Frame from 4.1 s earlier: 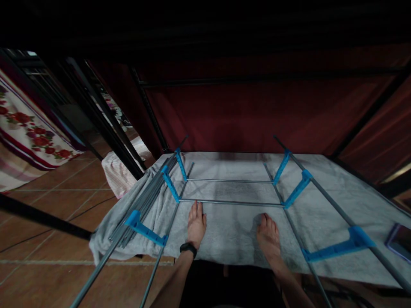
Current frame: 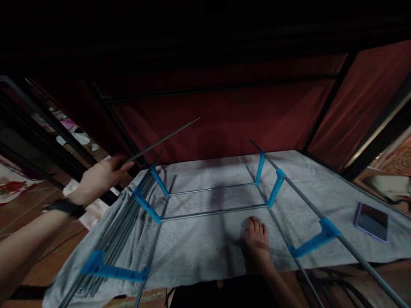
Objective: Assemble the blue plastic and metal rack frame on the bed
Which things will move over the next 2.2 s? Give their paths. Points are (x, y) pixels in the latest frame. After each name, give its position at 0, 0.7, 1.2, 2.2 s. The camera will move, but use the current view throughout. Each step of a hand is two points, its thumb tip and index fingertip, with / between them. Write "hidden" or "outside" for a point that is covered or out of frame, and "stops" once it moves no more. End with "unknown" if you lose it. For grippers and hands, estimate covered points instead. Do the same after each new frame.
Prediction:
gray metal rod: (146, 150) (200, 192) (204, 210) (170, 188)
left hand: (141, 161)/(130, 159) (196, 199)/(196, 195) (197, 218)/(198, 215) (163, 226)/(164, 219)
right hand: (250, 232)/(248, 220) (251, 232)/(248, 220) (253, 229)/(248, 220) (269, 196)/(272, 192)

